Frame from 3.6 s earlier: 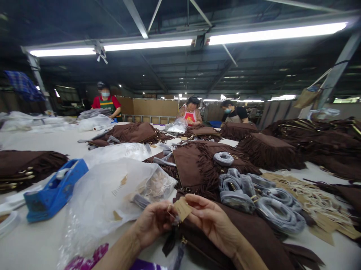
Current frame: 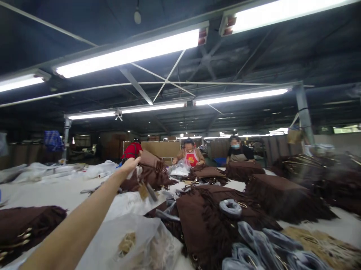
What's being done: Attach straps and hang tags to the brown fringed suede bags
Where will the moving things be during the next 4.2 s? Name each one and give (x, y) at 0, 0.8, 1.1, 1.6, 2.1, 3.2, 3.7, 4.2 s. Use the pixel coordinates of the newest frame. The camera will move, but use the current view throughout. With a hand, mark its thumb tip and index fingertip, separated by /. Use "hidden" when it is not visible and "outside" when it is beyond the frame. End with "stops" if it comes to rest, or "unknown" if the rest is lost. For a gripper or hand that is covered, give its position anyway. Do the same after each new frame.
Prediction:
brown fringed suede bag: (199, 220) (205, 224) (205, 228) outside outside outside outside outside

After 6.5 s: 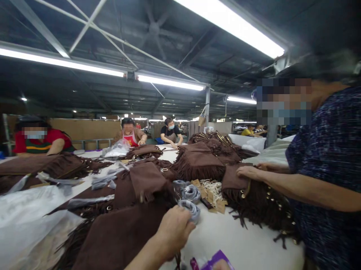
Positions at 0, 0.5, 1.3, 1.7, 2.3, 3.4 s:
coiled strap in plastic wrap: (190, 211) (189, 218) outside outside outside outside
left hand: (192, 229)/(191, 230) (189, 235)/(186, 235) outside outside (149, 262)/outside (100, 253)/(97, 264)

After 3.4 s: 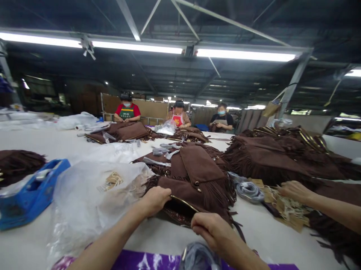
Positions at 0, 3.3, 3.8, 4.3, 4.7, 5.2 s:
brown fringed suede bag: (189, 200) (187, 198) (188, 199) (186, 195) (183, 195) (182, 196)
right hand: (194, 226)/(195, 234) (220, 206)/(217, 209) (219, 208)/(217, 211) (220, 209)/(213, 205) (228, 202)/(223, 202) (232, 208)/(226, 202)

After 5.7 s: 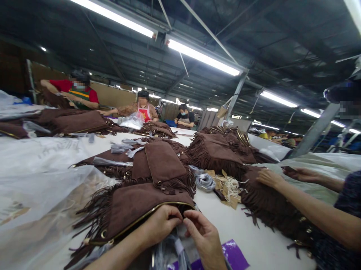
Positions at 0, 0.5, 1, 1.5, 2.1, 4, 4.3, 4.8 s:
brown fringed suede bag: (142, 208) (140, 209) (141, 208) (143, 208) (143, 209) (150, 203) (146, 213) (140, 210)
left hand: (181, 223)/(184, 229) (179, 220)/(188, 211) (183, 221)/(182, 230) (181, 224)/(181, 230) (182, 224)/(181, 230) (143, 219)/(147, 226) (110, 228)/(124, 228) (85, 255)/(89, 261)
right hand: (185, 219)/(184, 217) (192, 220)/(190, 220) (189, 224)/(189, 226) (189, 225)/(187, 227) (186, 225)/(185, 231) (133, 235)/(130, 227) (151, 240)/(143, 248) unknown

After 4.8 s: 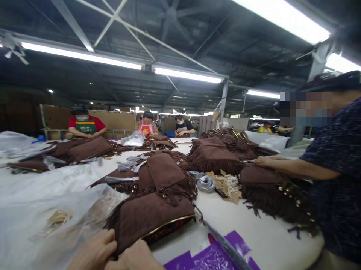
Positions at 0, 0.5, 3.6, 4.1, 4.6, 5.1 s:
kraft paper hang tag: hidden hidden (87, 265) (160, 252) (206, 244) (238, 238)
left hand: (108, 259)/(112, 263) (129, 248)/(119, 262) (132, 202)/(125, 220) (170, 244)/(176, 245) (211, 229)/(218, 238) (210, 206)/(206, 216)

